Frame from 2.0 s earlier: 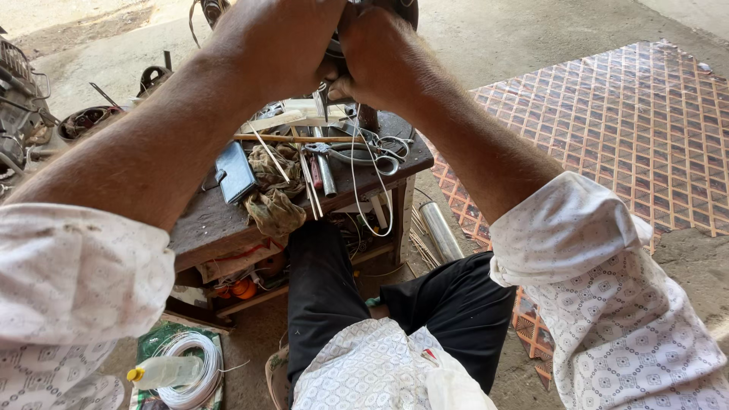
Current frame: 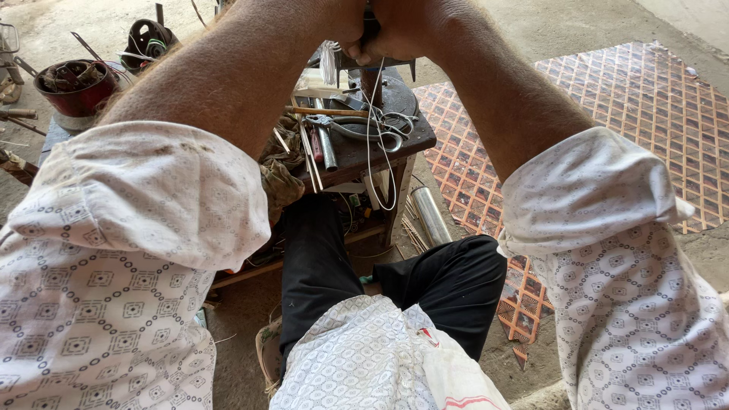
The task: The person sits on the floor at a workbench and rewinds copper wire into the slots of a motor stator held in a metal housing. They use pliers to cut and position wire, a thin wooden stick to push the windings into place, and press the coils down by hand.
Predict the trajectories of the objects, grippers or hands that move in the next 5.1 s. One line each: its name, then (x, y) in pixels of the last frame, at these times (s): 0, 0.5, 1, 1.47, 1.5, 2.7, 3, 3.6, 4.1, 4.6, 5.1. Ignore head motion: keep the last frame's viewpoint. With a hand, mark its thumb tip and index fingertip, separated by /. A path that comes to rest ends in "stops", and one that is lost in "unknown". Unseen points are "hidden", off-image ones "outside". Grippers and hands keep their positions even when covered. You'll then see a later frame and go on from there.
cylindrical metal motor stator housing: (374, 16) (366, 21) (399, 11) outside outside outside outside outside outside outside outside
right hand: (352, 67)/(351, 28) (336, 72)/(336, 31) (362, 73)/(378, 32) (421, 65)/(425, 44) (416, 60)/(421, 31) (378, 46)/(377, 23) (391, 106)/(394, 77) (379, 212)/(379, 195) (410, 229)/(410, 214) (390, 246)/(391, 235) (386, 260)/(385, 247)

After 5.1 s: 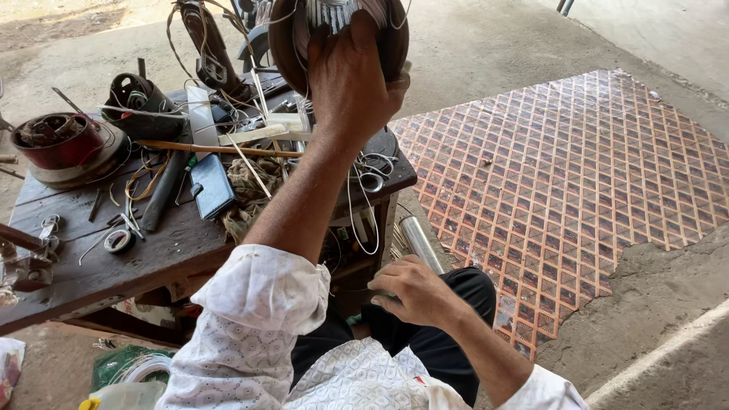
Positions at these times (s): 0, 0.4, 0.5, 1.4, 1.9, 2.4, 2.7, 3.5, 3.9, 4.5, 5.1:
cylindrical metal motor stator housing: (339, 28) (337, 19) (346, 60) stops
short thin wooden stick: (251, 169) (251, 169) (251, 169) (251, 169) (296, 226) (339, 280) (351, 282) (414, 271) (404, 279) (426, 215) (422, 74)
loose white winding wire strand: (352, 211) (352, 211) (352, 211) (352, 211) (352, 211) (352, 211) (352, 211) (352, 211) (352, 211) (321, 167) (354, 146)
left hand: (403, 67)/(369, 18) (398, 138)/(371, 114) (361, 190)/(343, 174) (260, 208)/(255, 201) (273, 193)/(251, 185) (312, 276)/(313, 264) (312, 252)/(311, 243) (370, 261)/(359, 254) (362, 256)/(351, 253) (338, 201)/(329, 189) (358, 204)/(351, 205)
right hand: (372, 304)/(371, 290) (371, 312)/(369, 299) (387, 316)/(387, 303) (311, 290)/(304, 268) (303, 333)/(297, 311) (325, 285)/(323, 268) (342, 287)/(341, 276) (441, 280)/(425, 270) (429, 291)/(412, 275) (424, 221)/(433, 204) (386, 69)/(386, 56)

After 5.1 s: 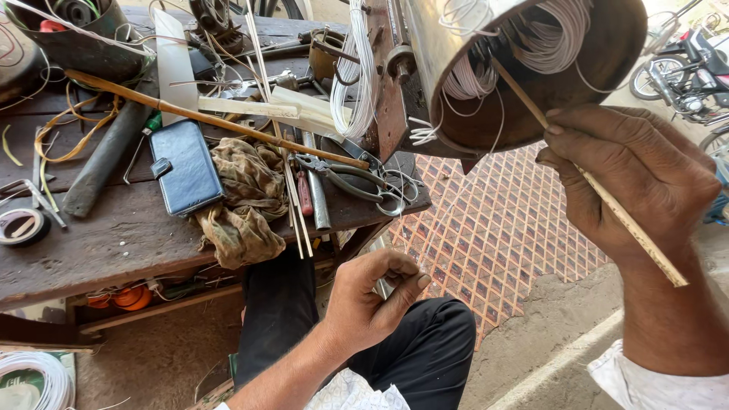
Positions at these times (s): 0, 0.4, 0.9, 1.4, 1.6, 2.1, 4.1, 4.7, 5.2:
cylindrical metal motor stator housing: (518, 57) (518, 57) (515, 42) (507, 27) (507, 22) (504, 17) hidden (487, 145) (491, 108)
short thin wooden stick: (587, 173) (578, 154) (598, 153) (593, 159) (582, 160) (570, 160) (446, 146) (507, 176) (531, 196)
loose white winding wire strand: (456, 222) (441, 206) (421, 253) (402, 297) stops
left hand: (423, 279)/(415, 279) (421, 254)/(413, 247) (501, 162)/(503, 112) (519, 201)/(495, 122) (522, 203)/(498, 112) (525, 204)/(503, 113) unknown
right hand: (538, 149)/(553, 139) (533, 136)/(541, 119) (556, 130)/(564, 112) (548, 139)/(558, 119) (552, 144)/(547, 120) (546, 146)/(542, 127) (500, 136)/(501, 133) (533, 177)/(552, 167) (332, 212)/(345, 203)

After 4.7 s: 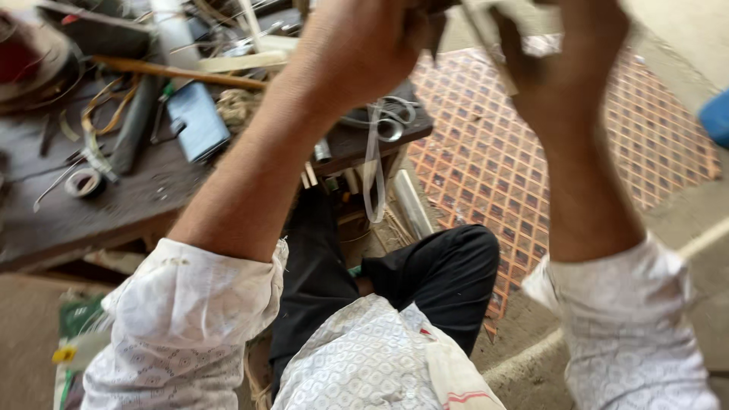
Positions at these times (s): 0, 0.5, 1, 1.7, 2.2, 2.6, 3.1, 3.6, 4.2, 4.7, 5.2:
cylindrical metal motor stator housing: (456, 11) outside outside outside outside outside outside outside outside outside outside
short thin wooden stick: (487, 46) (500, 52) (473, 4) outside outside outside outside outside outside outside outside
grey-handled pliers: (355, 120) (351, 114) (346, 109) (521, 160) (512, 95) (573, 146) (540, 139) (499, 140) (426, 221) (425, 230) (411, 223)
left hand: (429, 17)/(426, 10) (475, 49)/outside (498, 51)/outside (458, 8)/outside (467, 8)/outside outside outside outside outside outside outside
right hand: (501, 26)/(514, 3) (327, 132)/(339, 122) (355, 134)/(363, 111) (477, 151)/(506, 158) (483, 120)/(495, 109) (512, 108)/(534, 95) (500, 114)/(511, 99) (473, 154)/(512, 119) (420, 232)/(437, 197) (424, 249)/(436, 206) (415, 243)/(423, 199)

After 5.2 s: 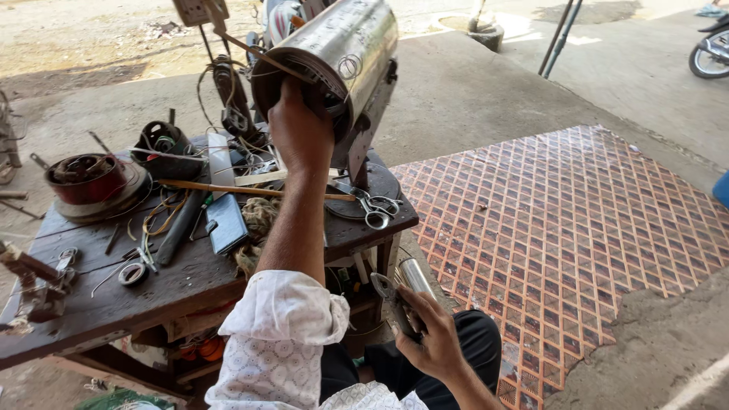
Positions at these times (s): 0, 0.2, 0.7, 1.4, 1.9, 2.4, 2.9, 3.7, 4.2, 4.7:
cylindrical metal motor stator housing: (330, 63) (316, 76) (318, 94) (346, 89) (372, 87) (366, 97) stops
short thin wooden stick: (264, 57) (280, 96) (298, 104) hidden hidden (309, 119) (326, 125) (397, 127) (427, 111) (384, 135)
grey-handled pliers: (394, 305) (384, 255) (341, 221) (349, 218) (341, 226) stops
left hand: (317, 80)/(304, 73) (330, 99)/(310, 75) (297, 101)/(265, 78) (314, 114)/(294, 59) (391, 102)/(321, 41) (344, 93)/(306, 56) (348, 116)/(325, 92) (436, 168)/(433, 127) (413, 192)/(411, 172) (332, 110)/(304, 67)
right hand: (399, 325)/(401, 282) (393, 282)/(396, 244) (342, 238)/(342, 210) (343, 229)/(348, 225) (421, 114)/(438, 94) (409, 96)/(406, 62) (401, 95)/(396, 63) (371, 111)/(414, 63) (401, 106)/(422, 68) (389, 164)/(386, 153)

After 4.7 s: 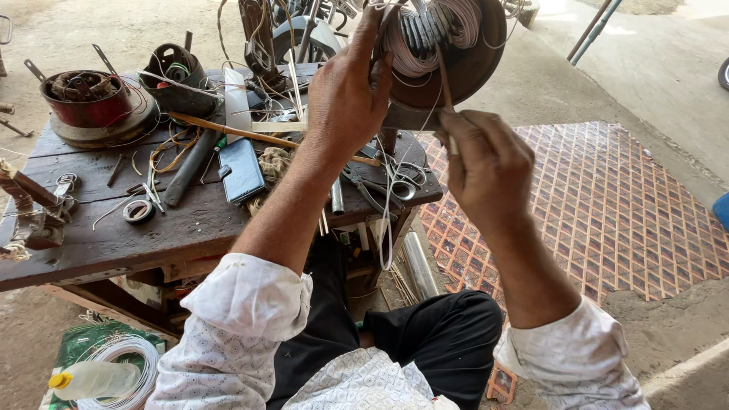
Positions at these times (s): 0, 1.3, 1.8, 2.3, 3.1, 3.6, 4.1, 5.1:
cylindrical metal motor stator housing: (435, 46) (437, 45) (431, 65) (426, 71) (404, 50) (405, 76) stops
short thin wooden stick: (447, 97) (453, 250) (497, 86) hidden hidden hidden (386, 290) (367, 166)
long orange-brown bamboo stick: (273, 140) (273, 140) (273, 140) (273, 140) (273, 140) (273, 140) (278, 142) (257, 172)
left hand: (389, 57)/outside (398, 23)/outside unknown
right hand: (445, 131)/(445, 118) (448, 255)/(437, 239) (455, 81)/(484, 60) (490, 62)/(493, 67) (486, 163)/(495, 172) (486, 215)/(474, 208) (389, 317)/(381, 305) (346, 235)/(343, 216)

